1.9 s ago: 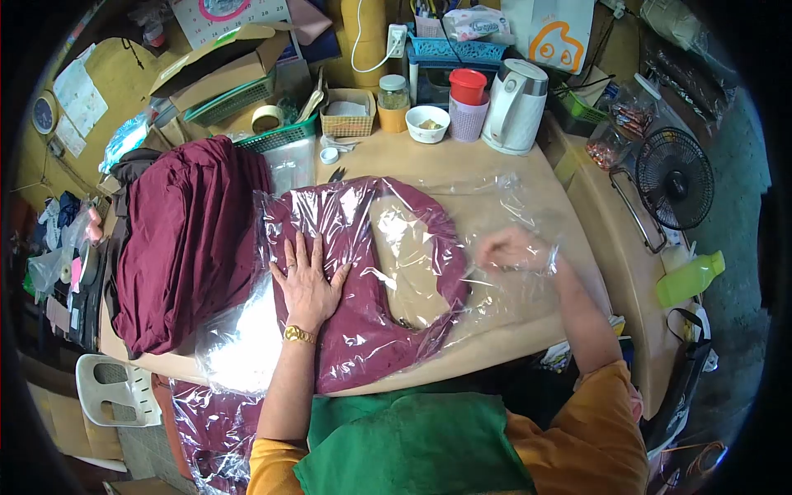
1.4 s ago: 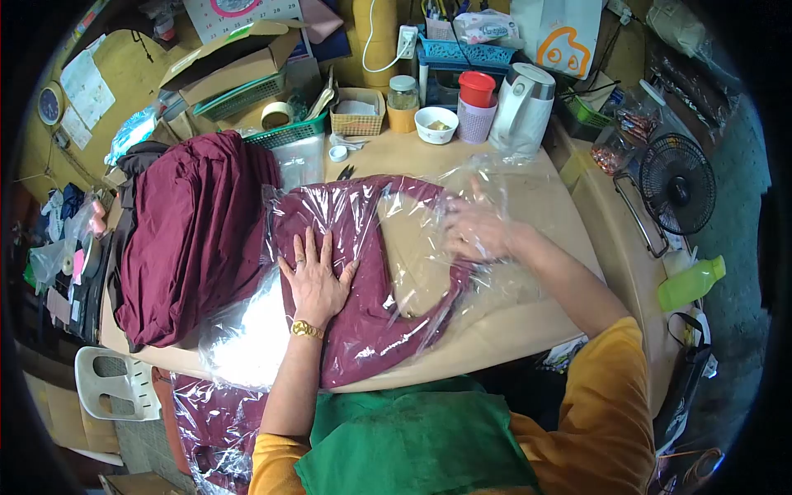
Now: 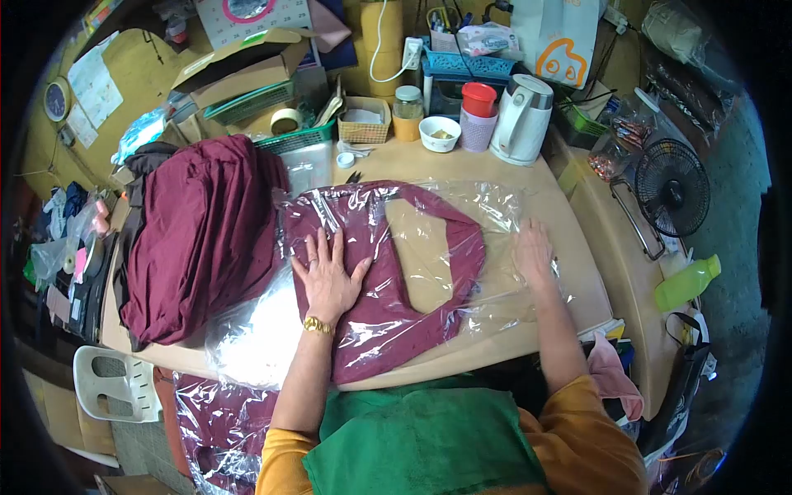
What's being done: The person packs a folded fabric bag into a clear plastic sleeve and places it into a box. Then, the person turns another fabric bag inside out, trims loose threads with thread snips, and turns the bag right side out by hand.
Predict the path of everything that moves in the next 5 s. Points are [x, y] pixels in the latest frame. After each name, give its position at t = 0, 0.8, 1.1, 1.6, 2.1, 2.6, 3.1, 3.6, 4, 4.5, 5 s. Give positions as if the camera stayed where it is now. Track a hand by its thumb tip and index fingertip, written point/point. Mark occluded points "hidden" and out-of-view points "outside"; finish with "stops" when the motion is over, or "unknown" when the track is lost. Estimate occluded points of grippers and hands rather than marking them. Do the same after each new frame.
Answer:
folded maroon shoulder bag: [366, 277] [369, 228] [350, 265] [361, 265] [351, 268] stops
clear plastic sleeve: [421, 270] [406, 176] [406, 261] [416, 262] [426, 252] [413, 243] [409, 237] [397, 241] [389, 241] [386, 241] [393, 236]
left hand: [367, 261]/[335, 231] [306, 261]/[331, 262] [287, 306]/[260, 276] [348, 243]/[324, 215] [413, 178]/[412, 176] [304, 193]/[291, 187] [276, 181]/[258, 174] [274, 171]/[254, 170] [265, 151]/[240, 143] [251, 126]/[246, 135] [242, 105]/[240, 108]
right hand: [512, 235]/[528, 222] outside/[576, 3] [542, 213]/[542, 217] [545, 220]/[549, 209] [509, 190]/[504, 190] [535, 213]/[540, 203] [520, 163]/[523, 166] [533, 183]/[545, 182] [558, 175]/[563, 172] [553, 168]/[556, 170] [581, 156]/[579, 165]

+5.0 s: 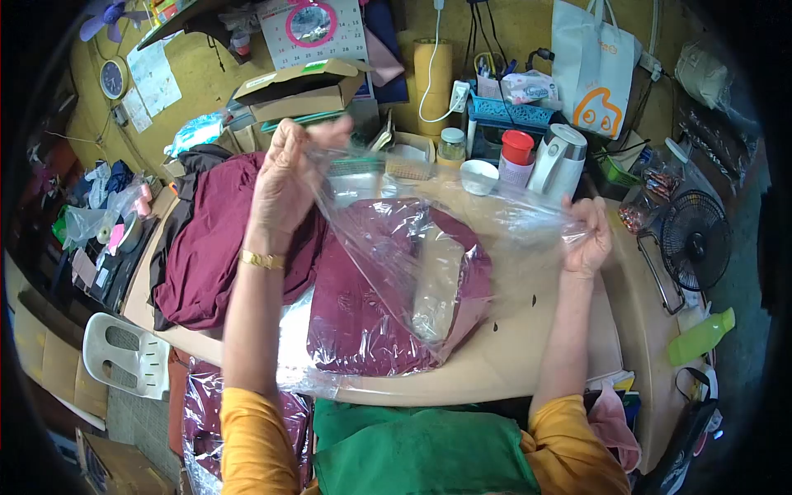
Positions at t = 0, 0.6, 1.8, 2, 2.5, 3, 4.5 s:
clear plastic sleeve: [421, 266] [427, 315] [434, 321] [437, 323] [442, 267] [430, 258] [420, 270]
left hand: [308, 139]/[306, 139] [445, 270]/[440, 213] [434, 288]/[445, 271] [437, 290]/[438, 284] [436, 306]/[435, 301] [437, 300]/[429, 290] [444, 321]/[437, 287]
right hand: [598, 209]/[596, 217] [447, 246]/[448, 248] [465, 244]/[430, 243] [467, 245]/[428, 246] [480, 236]/[482, 230] [431, 297]/[432, 293] [452, 262]/[449, 273]

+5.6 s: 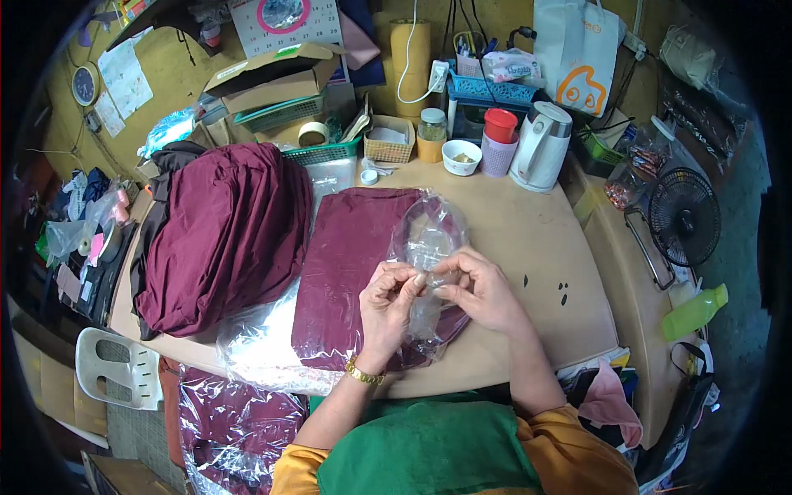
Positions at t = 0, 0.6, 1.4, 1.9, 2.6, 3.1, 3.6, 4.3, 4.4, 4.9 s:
folded maroon shoulder bag: [346, 272] [346, 272] [346, 272] [346, 272] [346, 272] [346, 272] [346, 272] [391, 267] stops
clear plastic sleeve: [408, 250] [412, 253] [414, 263] [413, 255] [410, 258] [413, 252] [432, 256] [426, 272] [425, 269] [437, 276]
left hand: [422, 279]/[423, 276] [418, 277]/[423, 280] [442, 305]/[436, 309] [421, 282]/[420, 288] [440, 303]/[431, 290] [438, 305]/[441, 279] [437, 291]/[440, 285] [374, 298]/[356, 269] [373, 297]/[354, 269] unknown
right hand: [443, 282]/[442, 277] [447, 266]/[448, 271] [454, 265]/[460, 271] [434, 297]/[434, 292] [446, 287]/[445, 280] [446, 283]/[442, 292] [509, 246]/[505, 239] [458, 291]/[472, 282] [461, 281]/[468, 277] [590, 258]/[594, 257]

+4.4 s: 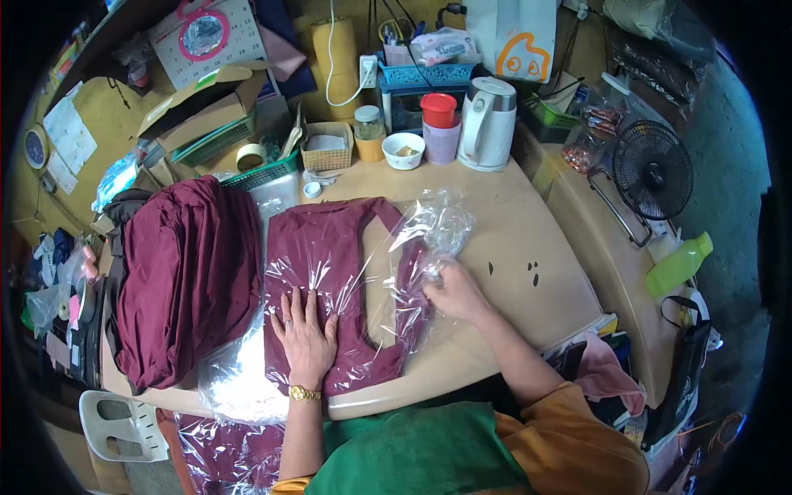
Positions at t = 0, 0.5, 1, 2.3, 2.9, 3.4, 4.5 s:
folded maroon shoulder bag: [337, 285] [337, 287] [338, 289] [433, 291] [433, 290] [443, 284] hidden
clear plastic sleeve: [380, 278] [397, 279] [390, 280] [377, 305] [377, 306] [367, 307] [348, 316]
right hand: [420, 284]/[427, 277] [557, 232]/[561, 231] [503, 171]/[511, 163] [498, 277]/[506, 243] [447, 251]/[447, 230] [413, 230]/[418, 201] unknown

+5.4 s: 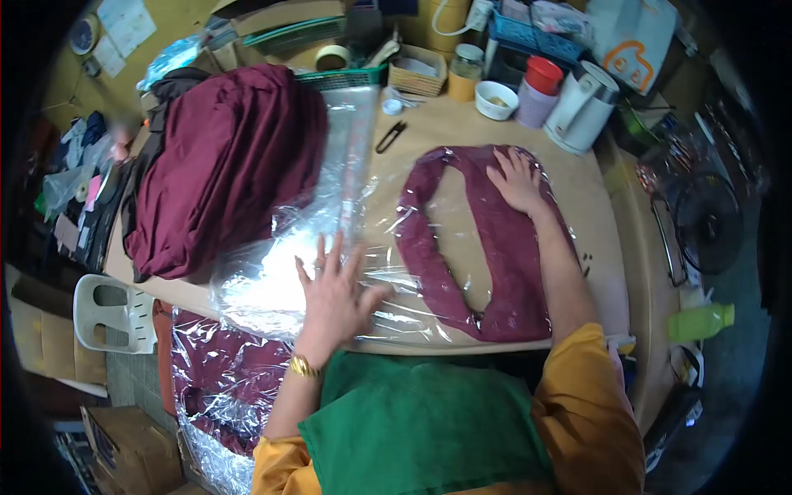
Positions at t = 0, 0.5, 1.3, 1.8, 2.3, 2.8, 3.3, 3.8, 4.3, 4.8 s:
folded maroon shoulder bag: [501, 245] [495, 253] [182, 398] [218, 377] [239, 367] [223, 373] [217, 372] [244, 375] [213, 378] [213, 378]
clear plastic sleeve: [439, 254] [406, 269] [146, 451] [184, 416] [204, 405] [207, 411] [203, 410] [205, 410] [196, 430] [196, 430]
black thread snips: [391, 136] [391, 136] [391, 136] [391, 136] [391, 136] [391, 136] [391, 136] [391, 136] [391, 136] [398, 163]
left hand: [385, 288]/[359, 244] [289, 235]/[261, 220] [162, 471]/[141, 468] [197, 350]/[175, 344] [219, 355]/[197, 348] [205, 392]/[183, 384] [213, 400]/[199, 396] [233, 339]/[209, 331] [195, 321]/[158, 297] [194, 198]/[186, 205]
right hand: [489, 171]/[500, 150] [552, 235]/[561, 209] [202, 356]/[185, 337] [262, 401]/[235, 367] [275, 385]/[255, 359] [274, 413]/[256, 380] [285, 404]/[262, 373] [300, 398]/[272, 376] [254, 372]/[243, 357] [401, 179]/[400, 164]

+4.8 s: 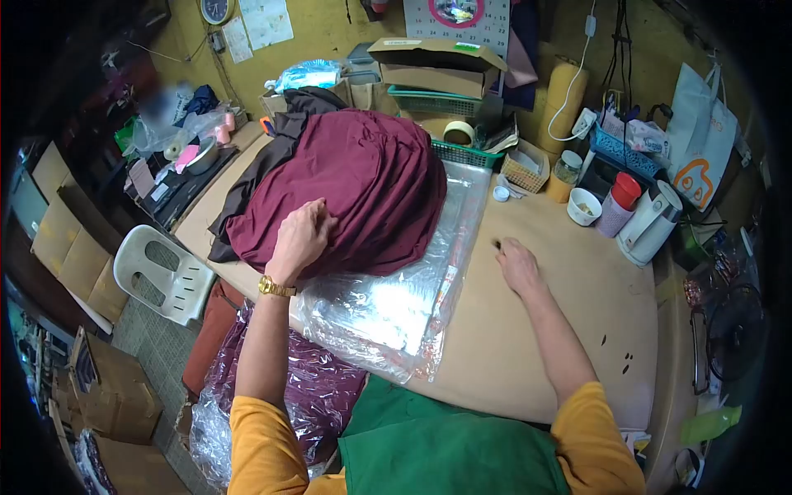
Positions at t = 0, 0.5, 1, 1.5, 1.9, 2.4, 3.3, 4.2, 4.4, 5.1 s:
maroon bag with dark lining: [332, 183] [389, 233] [453, 288] [534, 336] [538, 341] [540, 347] stops
black thread snips: [499, 245] [554, 251] [532, 251] [500, 250] [477, 264] [501, 289] [508, 297] [465, 307] [471, 307] [497, 309]
left hand: [333, 215]/[321, 218] [504, 284]/[498, 270] [489, 374]/[491, 347] [451, 266]/[418, 243] [454, 312]/[439, 285] [382, 279]/[394, 284] [446, 310]/[444, 313] [438, 303]/[453, 308] [440, 303]/[452, 310] [462, 319]/[456, 297]
right hand: [501, 260]/[501, 247] [557, 248]/[556, 245] [541, 325]/[530, 307] [494, 259]/[491, 245] [458, 280]/[462, 277] [477, 302]/[486, 299] [481, 305]/[491, 301] [482, 315]/[483, 308] [487, 313]/[491, 308] [476, 313]/[484, 311]

